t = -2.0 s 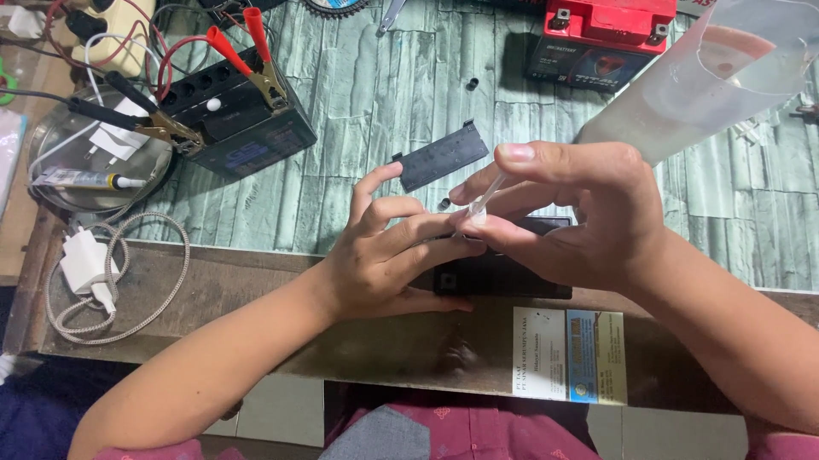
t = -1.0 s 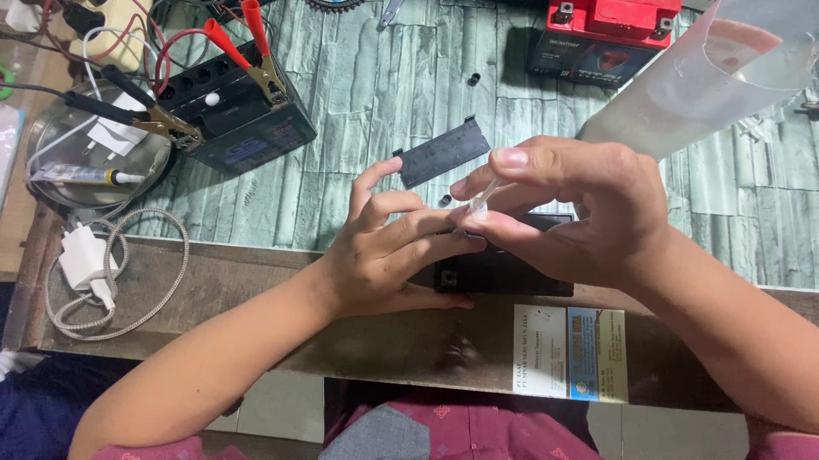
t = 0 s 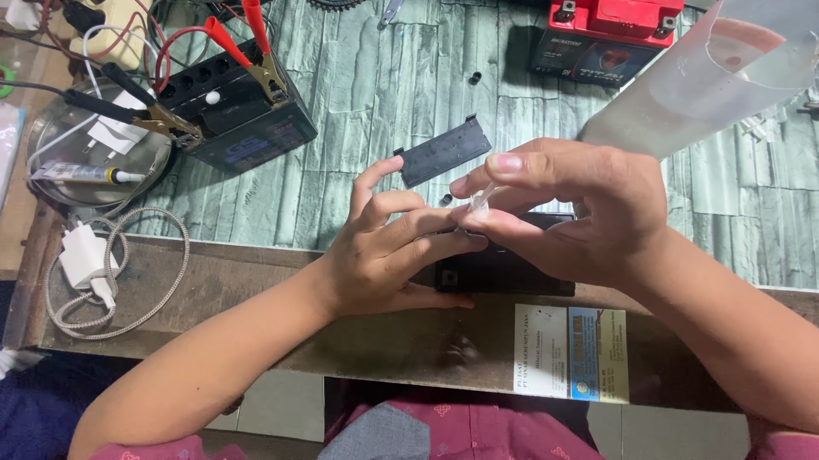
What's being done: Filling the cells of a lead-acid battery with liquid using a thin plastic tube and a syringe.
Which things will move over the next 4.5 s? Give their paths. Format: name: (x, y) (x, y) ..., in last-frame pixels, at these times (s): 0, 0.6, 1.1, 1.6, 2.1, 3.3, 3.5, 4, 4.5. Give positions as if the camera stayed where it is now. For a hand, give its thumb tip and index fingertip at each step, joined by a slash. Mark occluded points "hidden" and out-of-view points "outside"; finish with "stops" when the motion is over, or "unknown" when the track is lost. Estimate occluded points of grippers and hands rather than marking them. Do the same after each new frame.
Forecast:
right hand: (465, 220)/(512, 168) (469, 222)/(502, 173) (465, 224)/(499, 175) (461, 221)/(496, 176) (460, 220)/(496, 178) (465, 216)/(486, 185) (465, 217)/(486, 187) (459, 218)/(485, 194) (458, 217)/(483, 194)

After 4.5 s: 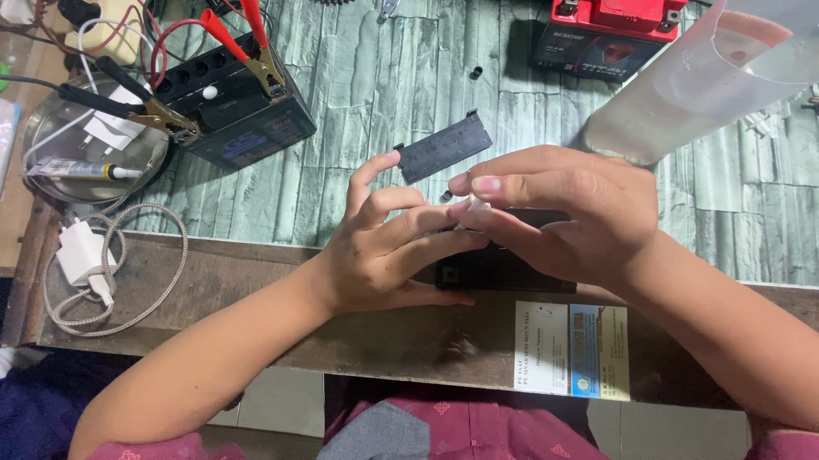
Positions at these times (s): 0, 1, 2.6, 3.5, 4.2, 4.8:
thin clear plastic syringe: (476, 206) (486, 204) hidden outside (773, 52) hidden
left hand: (476, 295)/(478, 232) (476, 298)/(475, 230) (552, 277)/(539, 255) outside (810, 25)/(795, 7) (772, 40)/(776, 13)
right hand: (459, 213)/(484, 190) (484, 205)/(520, 176) unknown

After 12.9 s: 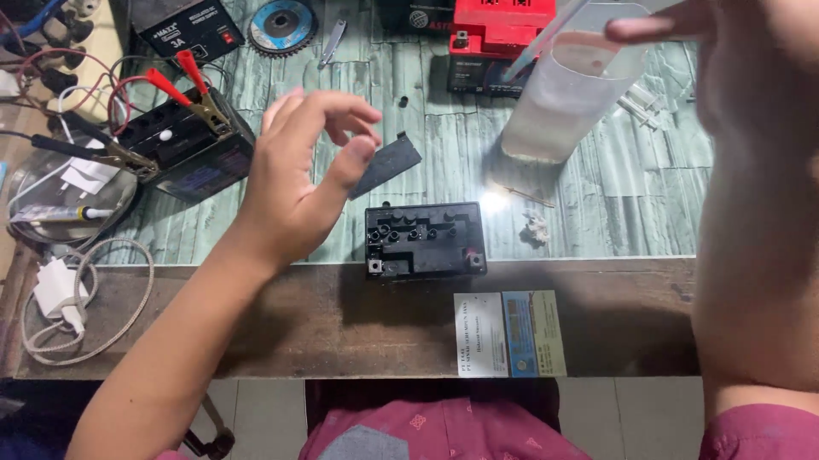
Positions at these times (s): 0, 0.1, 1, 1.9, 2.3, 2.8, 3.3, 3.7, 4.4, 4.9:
thin clear plastic syringe: hidden hidden (454, 85) (428, 115) (392, 157) (369, 186) (369, 198) stops
left hand: (367, 144)/(376, 130) (346, 186)/(364, 157) (400, 317)/(388, 197) (407, 306)/(391, 200) (409, 303)/(394, 203) (411, 306)/(391, 201) (411, 306)/(388, 212) (411, 307)/(383, 217) (412, 305)/(388, 203) (411, 305)/(362, 200)

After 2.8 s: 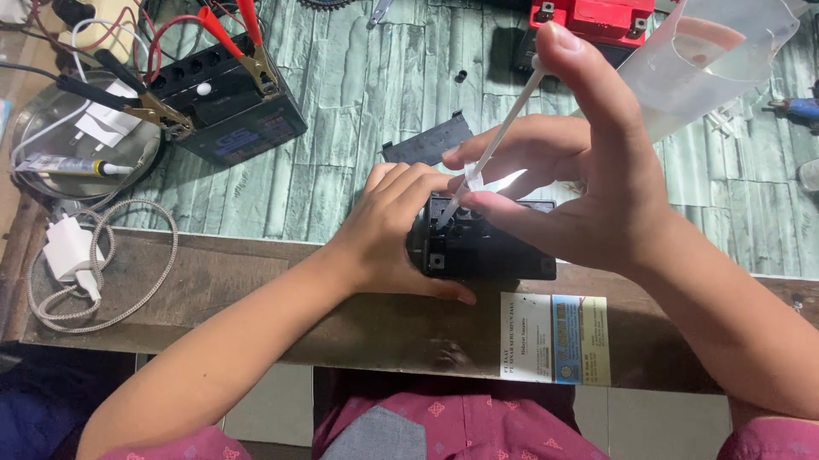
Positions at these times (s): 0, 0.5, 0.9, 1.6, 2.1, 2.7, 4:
thin clear plastic syringe: (473, 176) (468, 189) stops
left hand: (470, 305)/(460, 189) (470, 304)/(453, 200) (471, 306)/(447, 205) (472, 304)/(456, 191) (471, 303)/(434, 185) (423, 212)/(442, 204) (445, 218)/(454, 210)
right hand: (466, 202)/(554, 51) (458, 199)/(530, 69) (460, 203)/(519, 74) (460, 199)/(521, 86) (461, 203)/(524, 81) (466, 204)/(525, 79) (467, 206)/(518, 106)

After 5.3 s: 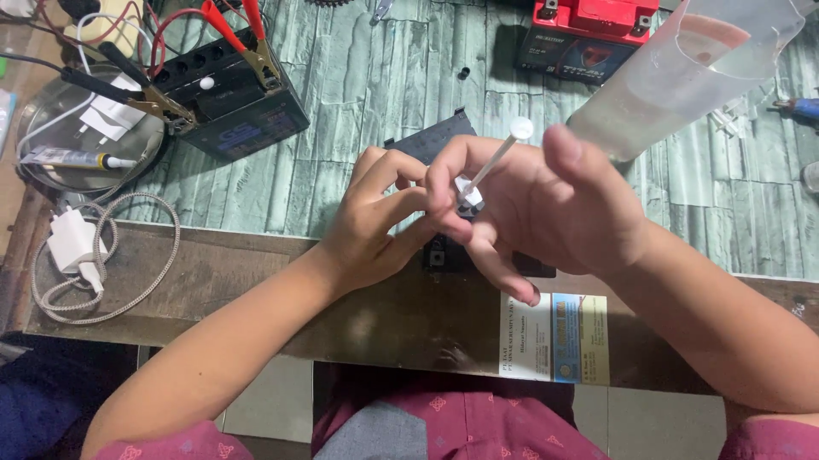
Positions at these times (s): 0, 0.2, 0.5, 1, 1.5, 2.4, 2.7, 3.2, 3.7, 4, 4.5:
left hand: (440, 213)/(454, 200) (440, 217)/(454, 204) (440, 216)/(455, 202) (442, 217)/(459, 202) (440, 218)/(455, 205) (434, 211)/(451, 211) (432, 211)/(451, 211) (434, 212)/(444, 213) (406, 206)/(438, 194) (411, 259)/(448, 160) (456, 310)/(450, 161)
right hand: (542, 147)/(439, 210) (540, 99)/(473, 214) (520, 98)/(488, 209) (519, 104)/(431, 188) (507, 105)/(443, 182) (485, 112)/(451, 177) (483, 118)/(453, 174) (477, 124)/(455, 170) (476, 122)/(458, 168) (470, 123)/(455, 170) (468, 122)/(455, 169)

